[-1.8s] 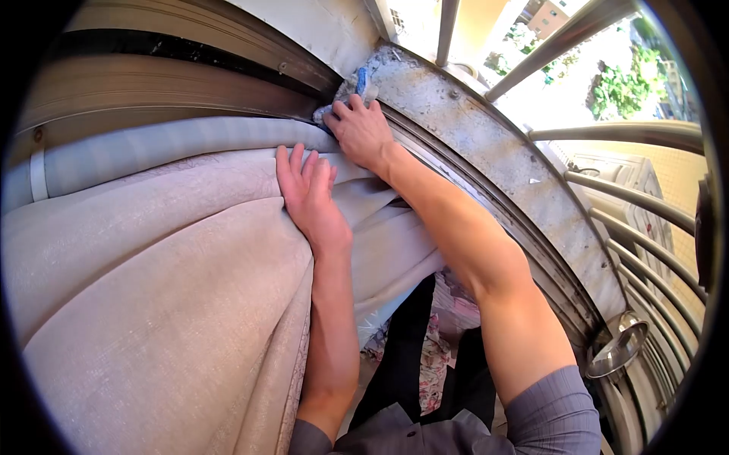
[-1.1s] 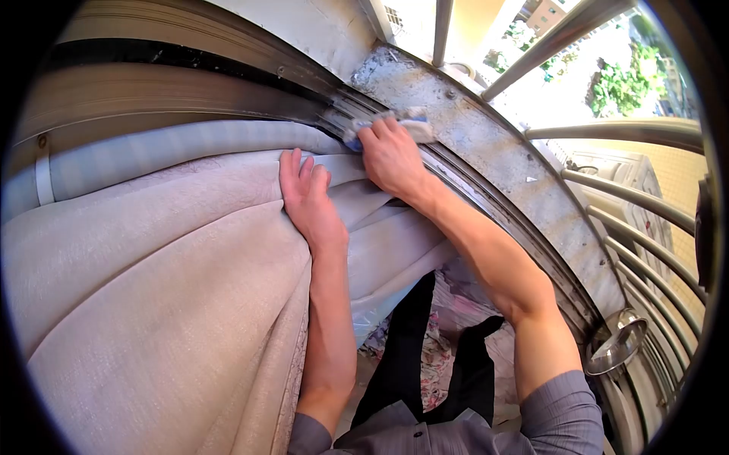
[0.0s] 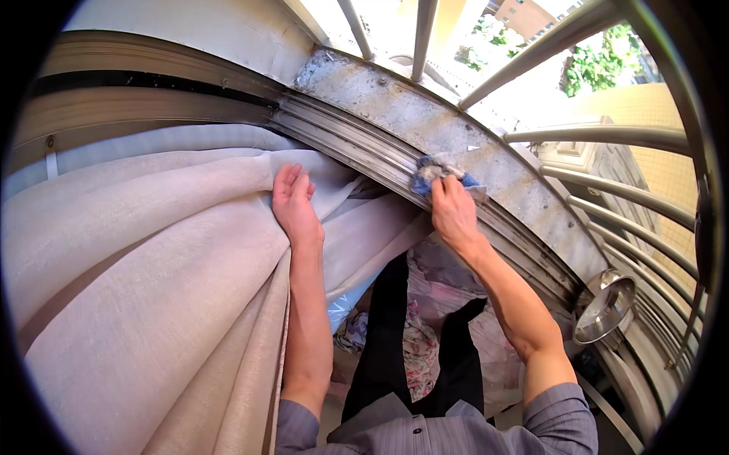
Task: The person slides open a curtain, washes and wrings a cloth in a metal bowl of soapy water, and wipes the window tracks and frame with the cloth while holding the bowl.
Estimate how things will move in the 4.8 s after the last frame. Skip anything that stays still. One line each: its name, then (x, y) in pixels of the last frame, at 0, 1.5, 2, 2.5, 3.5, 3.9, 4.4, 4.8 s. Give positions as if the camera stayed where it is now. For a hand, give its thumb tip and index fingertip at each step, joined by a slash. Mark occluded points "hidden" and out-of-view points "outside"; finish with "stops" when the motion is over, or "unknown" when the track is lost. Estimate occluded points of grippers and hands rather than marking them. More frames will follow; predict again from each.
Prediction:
blue and white cloth: (442, 176) (458, 183) (542, 250) (418, 157) (362, 142) (454, 207) (292, 113) (353, 143)
pale pink curtain: (165, 290) (259, 308) (287, 369) (238, 299) (209, 291) (192, 293) (175, 263) (226, 261)
left hand: (302, 176)/(289, 165) (370, 182)/(361, 169) (397, 188)/(376, 172) (358, 184)/(343, 172) (327, 186)/(313, 175) (306, 190)/(293, 181) (289, 199)/(276, 194) (311, 191)/(299, 180)
right hand: (439, 198)/(437, 184) (458, 202)/(457, 179) (539, 267)/(541, 252) (406, 174)/(403, 163) (364, 175)/(357, 166) (455, 238)/(453, 227) (288, 138)/(281, 129) (362, 175)/(357, 167)

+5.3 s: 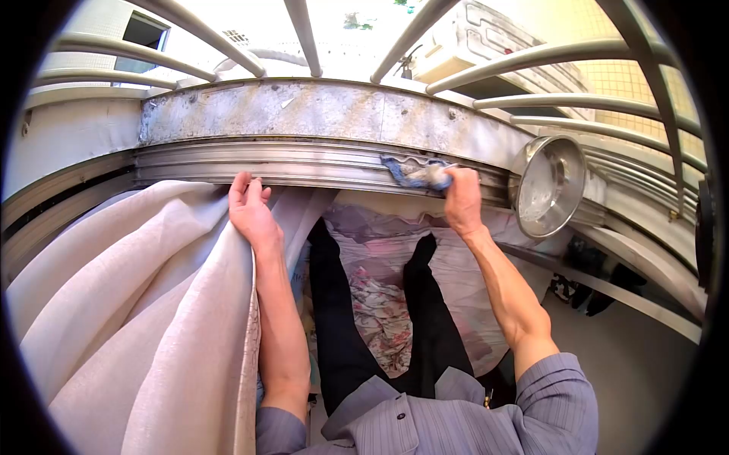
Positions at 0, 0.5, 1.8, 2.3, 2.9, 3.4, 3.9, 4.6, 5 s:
blue and white cloth: (420, 173) (307, 149) (222, 148) (405, 161) (453, 174) (486, 174) (432, 165) (497, 189) (411, 178)
metal bowl: (549, 187) (549, 187) (549, 187) (549, 187) (553, 186) (557, 190) (559, 199) (569, 204) (566, 202)
pale pink curtain: (154, 313) (149, 303) (116, 313) (181, 321) (216, 350) stops
left hand: (254, 180)/(243, 172) (262, 178)/(255, 168) (218, 184)/(211, 175) (298, 180)/(290, 168) (466, 195)/(468, 168) (488, 192)/(498, 181) (428, 180)/(439, 173) (493, 205)/(505, 199) (411, 190)/(420, 181)
right hand: (450, 182)/(447, 172) (318, 165)/(320, 155) (230, 162)/(234, 150) (424, 170)/(426, 165) (538, 225)/(526, 220) (541, 228)/(537, 226) (544, 237)/(540, 235) (556, 243)/(551, 239) (552, 240)/(547, 237)

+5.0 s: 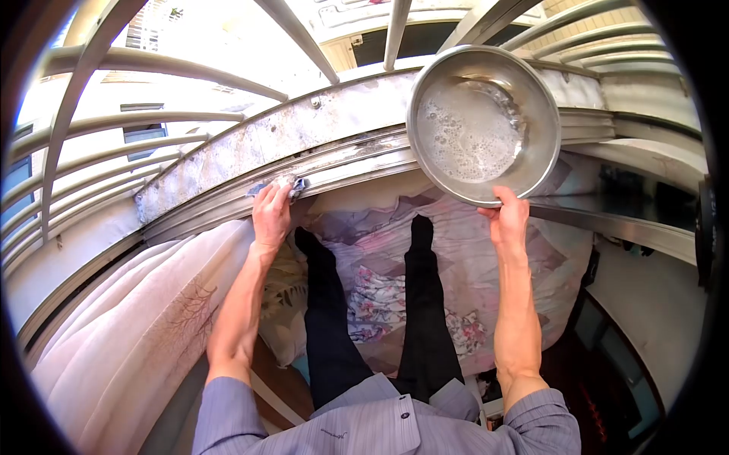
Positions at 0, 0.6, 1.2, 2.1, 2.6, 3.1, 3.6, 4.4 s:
blue and white cloth: (280, 187) (376, 162) (343, 174) (355, 170) (316, 181) (297, 172) (399, 131) (324, 152)
left hand: (288, 196)/(290, 186) (382, 186)/(391, 175) (346, 192)/(356, 181) (358, 177)/(363, 168) (321, 186)/(322, 177) (303, 169)/(296, 165) (408, 138)/(416, 129) (325, 156)/(325, 148)
right hand: (498, 185)/(491, 184) (499, 184)/(491, 184) (494, 179)/(486, 180) (493, 182)/(484, 182) (494, 178)/(485, 178) (495, 179)/(487, 180) (513, 177)/(505, 176) (493, 180)/(487, 179)

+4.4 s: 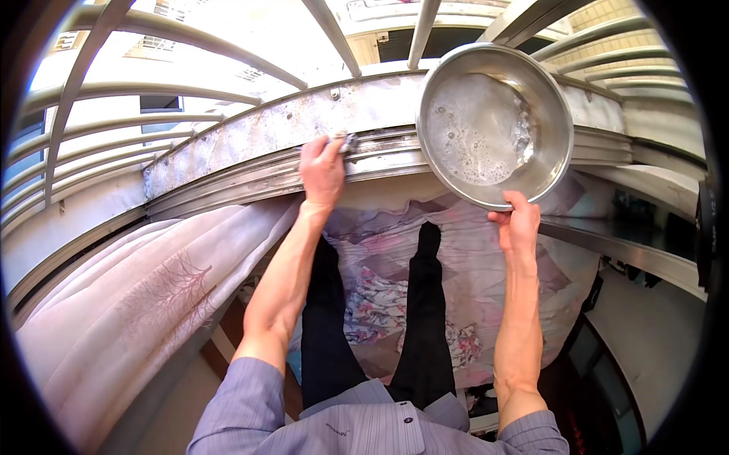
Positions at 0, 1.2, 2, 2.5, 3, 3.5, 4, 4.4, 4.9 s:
blue and white cloth: (338, 144) (341, 146) (465, 133) (368, 144) (522, 133) (456, 138) (498, 129) (558, 136) (547, 134)
metal bowl: (496, 126) (507, 131) (513, 212) (495, 230) (485, 247) (481, 249) (474, 245) (472, 237) (477, 205)
left hand: (339, 148)/(340, 140) (350, 152)/(349, 141) (456, 150)/(471, 140) (362, 164)/(376, 152) (505, 149)/(529, 145) (434, 158)/(461, 151) (478, 144)/(501, 136) (548, 151)/(562, 147) (432, 228)/(431, 209)
right hand: (508, 191)/(502, 189) (518, 194)/(510, 195) (525, 266)/(515, 264) (505, 281)/(497, 279) (497, 296)/(488, 294) (488, 299)/(480, 295) (483, 296)/(475, 291) (485, 290)/(476, 290) (497, 266)/(486, 264)

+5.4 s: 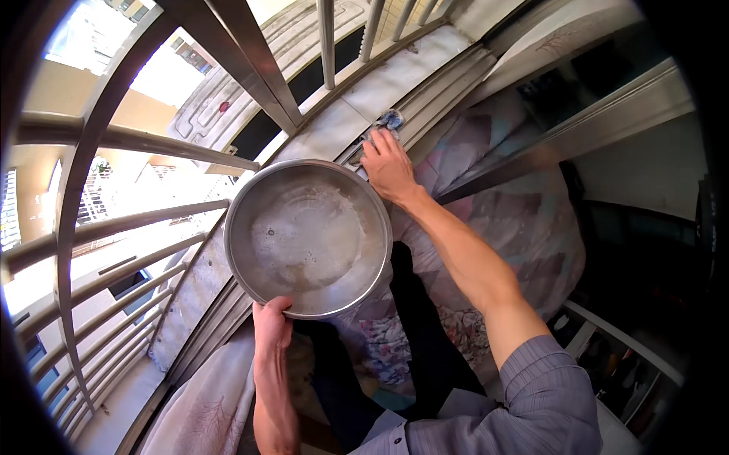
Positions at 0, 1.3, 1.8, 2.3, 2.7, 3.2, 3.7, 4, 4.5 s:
blue and white cloth: (382, 130) (457, 69) (451, 72) (372, 141) (441, 80) (484, 48) (468, 60) (426, 95) (339, 174)
metal bowl: (309, 239) (323, 249) (302, 243) (286, 260) (286, 242) (317, 214) (319, 226) (288, 252) (263, 280)
left hand: (288, 298)/(283, 278) (306, 303)/(299, 284) (290, 302)/(281, 281) (272, 320)/(266, 297) (272, 307)/(266, 285) (300, 270)/(289, 251) (307, 289)/(298, 267) (276, 318)/(269, 294) (261, 344)/(252, 318)
right hand: (365, 157)/(368, 139) (436, 74)/(442, 72) (429, 83)/(437, 76) (346, 168)/(354, 152) (421, 95)/(424, 88) (471, 49)/(476, 44) (449, 67)/(453, 61) (401, 113)/(402, 105) (328, 187)/(323, 185)

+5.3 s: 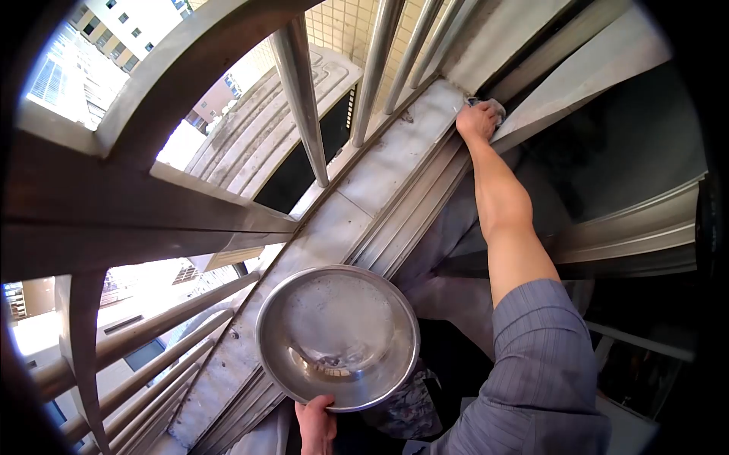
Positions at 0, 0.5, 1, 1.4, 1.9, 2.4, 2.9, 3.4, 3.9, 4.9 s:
blue and white cloth: (487, 108) (483, 113) (427, 202) (327, 336) (394, 250) (371, 270) (408, 230) (314, 342) (372, 244) (323, 312)
metal bowl: (337, 338) (344, 341) (288, 390) (254, 415) (258, 408) (275, 398) (268, 414) (261, 423) (257, 423) (235, 427)
left hand: (331, 396)/(317, 375) (336, 399)/(323, 380) (285, 445)/(275, 425) outside/(250, 445) outside/(257, 437) (282, 451)/(269, 433) outside/(270, 448) outside/(259, 453) outside/(260, 454) outside/(242, 453)
right hand: (470, 104)/(492, 103) (473, 121)/(482, 118) (408, 211)/(424, 201) (301, 347)/(310, 340) (409, 247)/(409, 227) (366, 296)/(367, 285) (420, 235)/(422, 219) (317, 363)/(315, 356) (376, 252)/(382, 236) (328, 330)/(323, 324)

